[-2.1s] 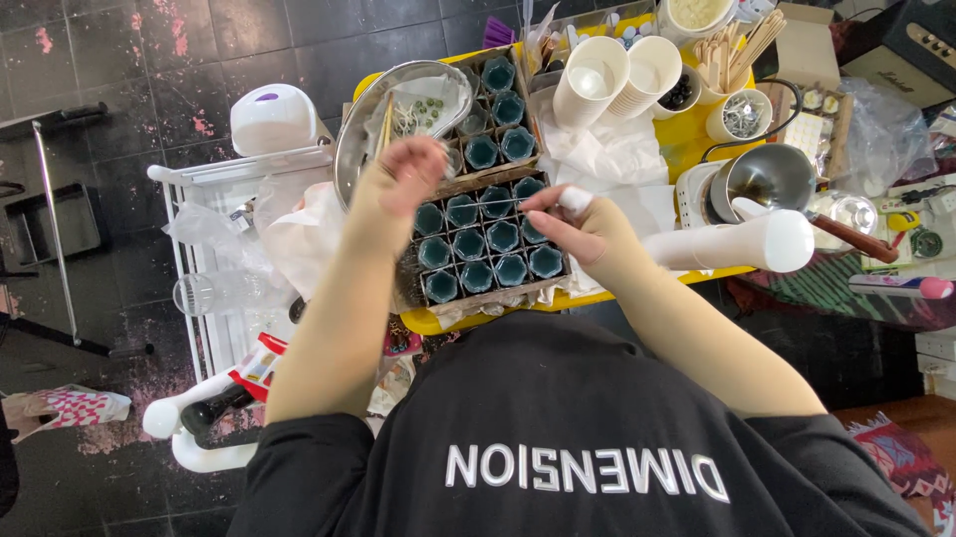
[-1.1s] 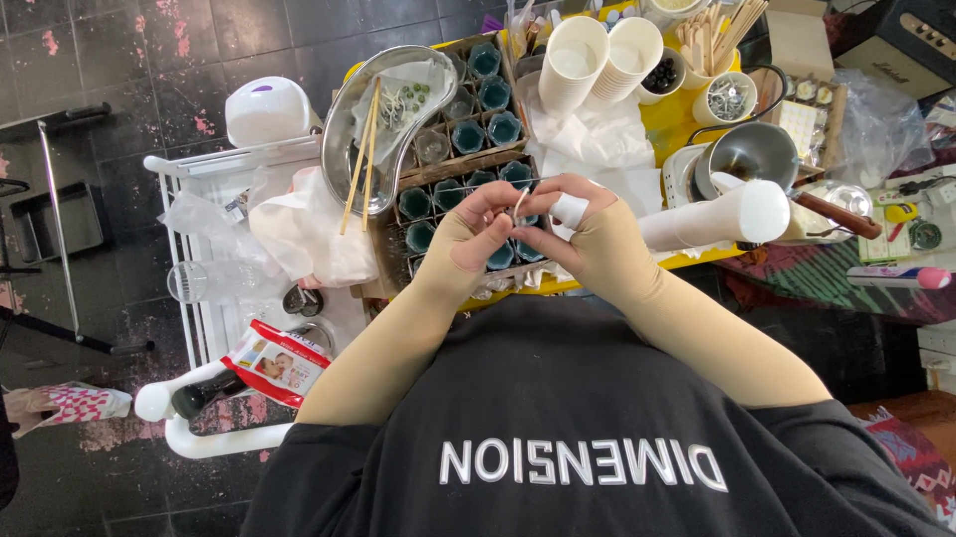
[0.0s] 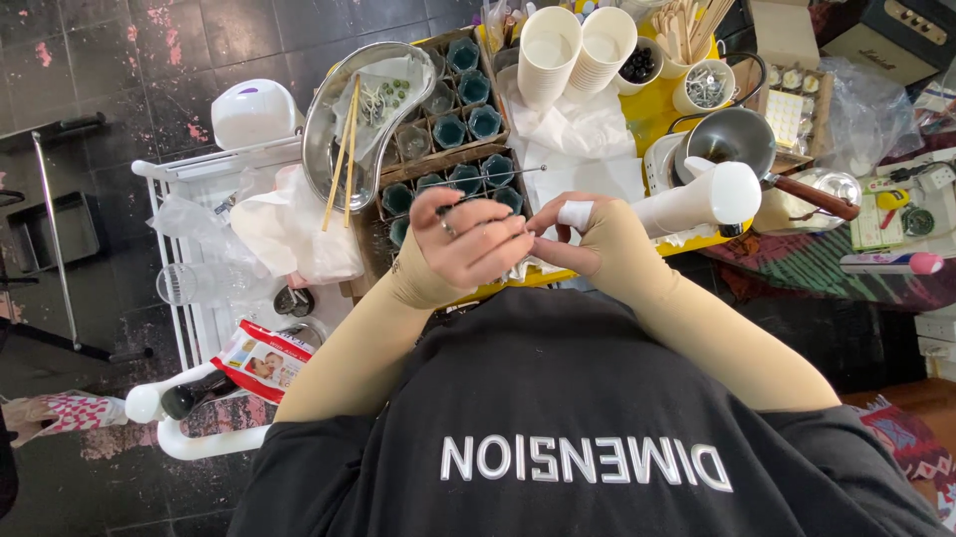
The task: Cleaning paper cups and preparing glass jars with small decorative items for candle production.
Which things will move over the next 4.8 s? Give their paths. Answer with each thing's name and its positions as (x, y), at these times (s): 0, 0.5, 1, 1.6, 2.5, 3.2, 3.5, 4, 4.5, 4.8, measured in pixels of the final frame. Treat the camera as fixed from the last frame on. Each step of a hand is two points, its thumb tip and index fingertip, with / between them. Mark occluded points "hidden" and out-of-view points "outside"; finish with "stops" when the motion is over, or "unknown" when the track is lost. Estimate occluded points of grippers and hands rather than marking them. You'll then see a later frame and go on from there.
left hand: (515, 235)/(528, 240) (516, 259)/(528, 260) (507, 234)/(512, 228) (461, 86)/(466, 75) (455, 48)/(462, 43) (466, 35)/(458, 39) (465, 25)/(448, 28) (387, 63)/(388, 51) (378, 128)/(367, 117) (379, 128)/(366, 116)
right hand: (531, 249)/(533, 240) (532, 236)/(536, 228) (529, 240)/(537, 230) (544, 246)/(549, 204) (549, 240)/(545, 208) (551, 240)/(545, 208) (548, 241)/(544, 211) (538, 241)/(535, 217) (513, 252)/(505, 232) (516, 257)/(510, 237)

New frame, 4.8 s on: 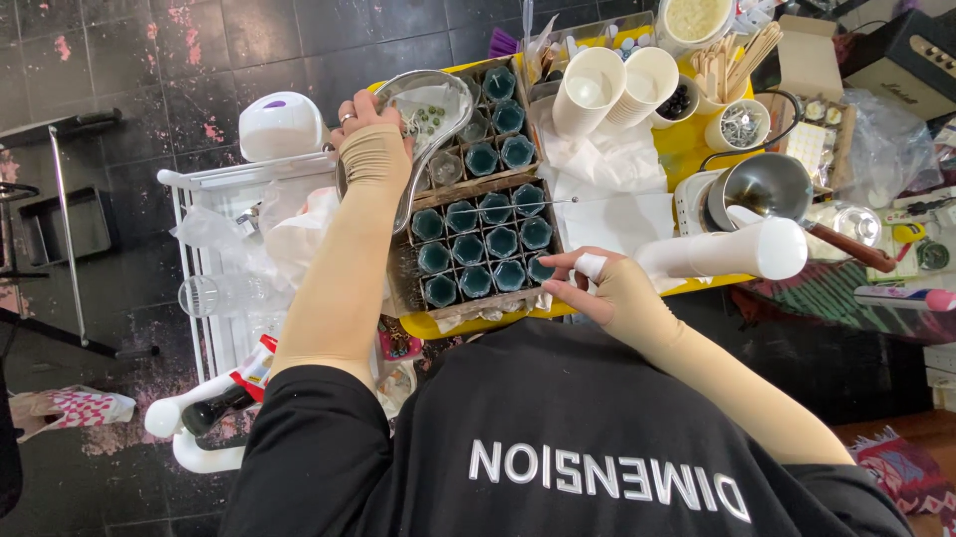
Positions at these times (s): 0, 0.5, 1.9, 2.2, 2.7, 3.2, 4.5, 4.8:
left hand: (409, 147)/(398, 135) (410, 147)/(394, 131) (409, 144)/(405, 139) (405, 139)/(401, 134) (406, 136)/(399, 132) (421, 129)/(412, 125) (527, 243)/(524, 215) (523, 245)/(519, 235)
right hand: (548, 290)/(542, 268) (553, 289)/(544, 266) (558, 285)/(551, 263) (557, 284)/(550, 264) (557, 283)/(549, 263) (554, 271)/(547, 252) (539, 258)/(545, 240) (539, 265)/(542, 247)

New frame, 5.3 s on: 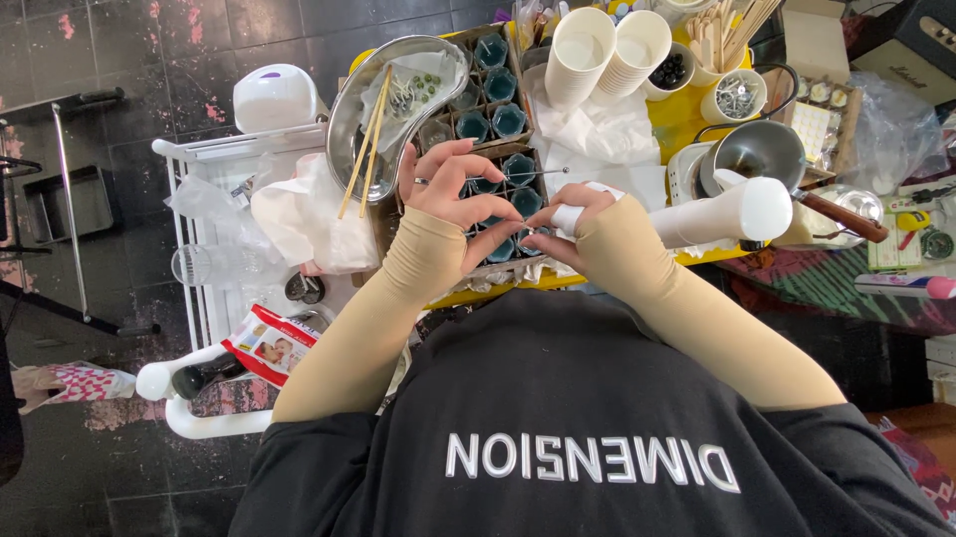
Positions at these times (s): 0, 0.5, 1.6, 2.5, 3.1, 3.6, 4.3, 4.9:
left hand: (517, 232)/(510, 226) (497, 146)/(487, 143) (482, 89)/(486, 89) (473, 82)/(478, 65) (367, 117)/(364, 109) (394, 110)/(382, 104) (405, 112)/(395, 115) (411, 111)/(400, 110)
right hand: (528, 246)/(535, 229) (542, 253)/(547, 192) (564, 250)/(560, 204) (563, 253)/(560, 208) (501, 268)/(490, 227) (479, 273)/(476, 235) (487, 265)/(485, 231) (496, 261)/(494, 228)

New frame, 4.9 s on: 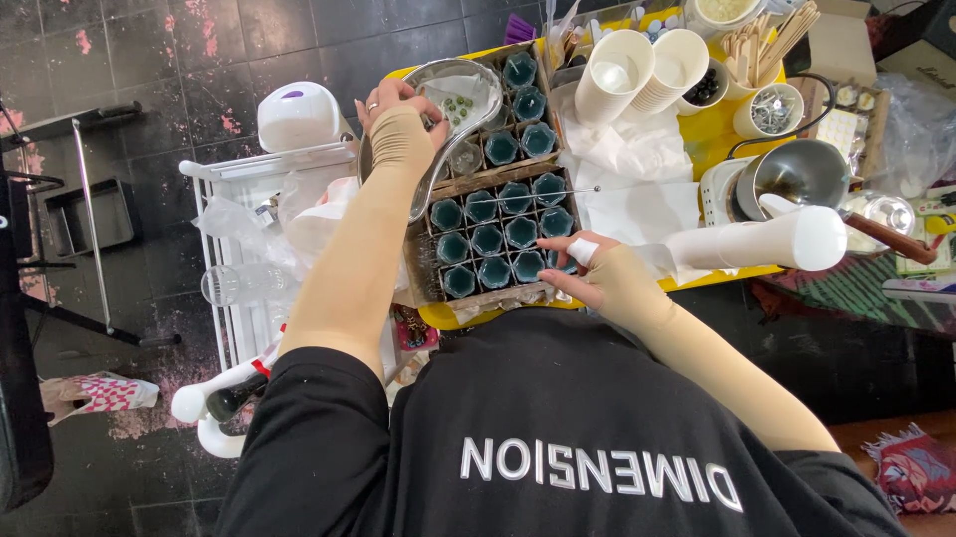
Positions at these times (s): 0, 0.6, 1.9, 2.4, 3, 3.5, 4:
pair of wooden chopsticks: (409, 176) (409, 176) (409, 176) (409, 176) (409, 176) (412, 153) (414, 135)
left hand: (446, 128)/(436, 127) (446, 127)/(436, 125) (444, 125)/(436, 120) (442, 127)/(432, 121) (437, 122)/(427, 119) (439, 123)/(431, 120) (426, 197)/(426, 189)
right hand: (544, 279)/(539, 246) (560, 273)/(553, 240) (484, 202)/(470, 136) (482, 199)/(472, 130) (482, 199)/(472, 133) (482, 201)/(471, 132) (477, 198)/(463, 131)

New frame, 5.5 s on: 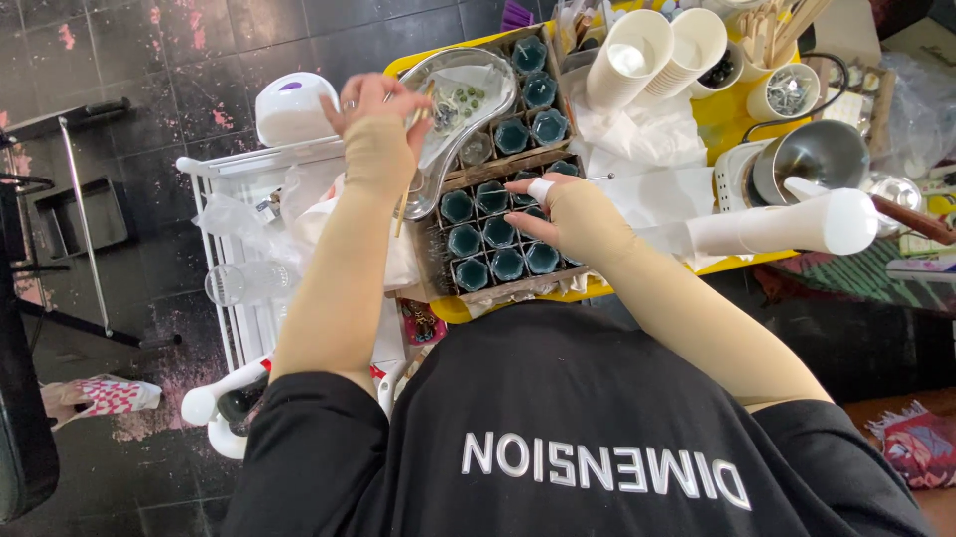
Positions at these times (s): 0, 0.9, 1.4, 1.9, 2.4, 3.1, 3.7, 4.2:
pair of wooden chopsticks: (405, 186) hidden hidden (399, 187) (419, 112) stops
left hand: (428, 125)/(432, 115) (437, 106)/(437, 103) (437, 105)/(434, 103) (426, 142)/(426, 120) (431, 145)/(428, 129) (429, 143)/(429, 126) (427, 141)/(426, 123) (430, 142)/(424, 136)
right hand: (511, 223)/(506, 189) (500, 186)/(492, 113) (497, 186)/(486, 115) stops

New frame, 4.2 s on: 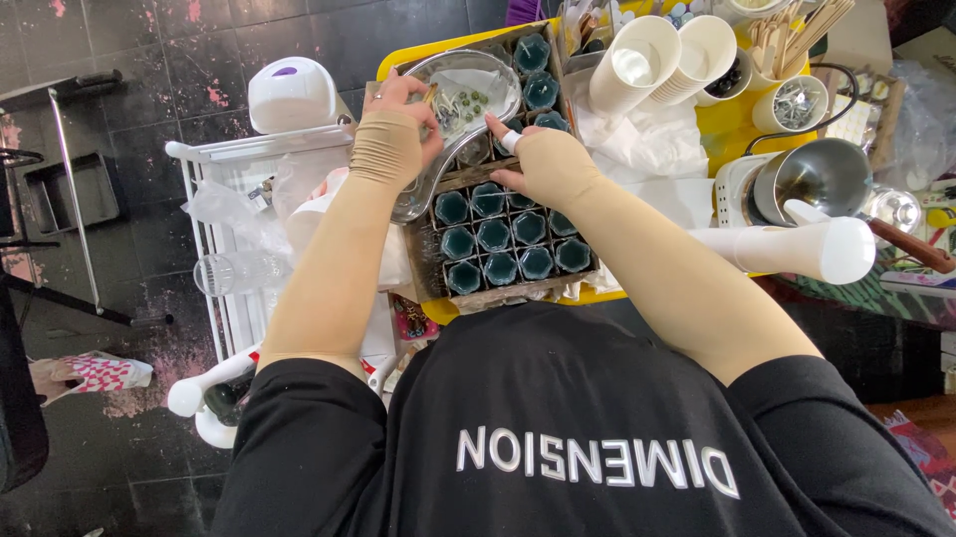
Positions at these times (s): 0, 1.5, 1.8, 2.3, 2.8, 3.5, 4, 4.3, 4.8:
short white candle wick with metal tab: hidden (586, 247) (607, 259) (596, 258) (571, 156) hidden hidden hidden hidden
pair of wooden chopsticks: (426, 101) (404, 156) stops
left hand: (433, 136)/(427, 130) (580, 260)/(578, 251) (599, 290)/(595, 272) (590, 277)/(589, 252) (510, 254)/(507, 226) (451, 263)/(454, 243) stops
right hand: (497, 179)/(489, 110) (612, 250)/(614, 249) (621, 262)/(624, 253) (620, 261)/(636, 255) (584, 161)/(591, 157) (561, 126)/(568, 124) (570, 127)/(571, 128) stops

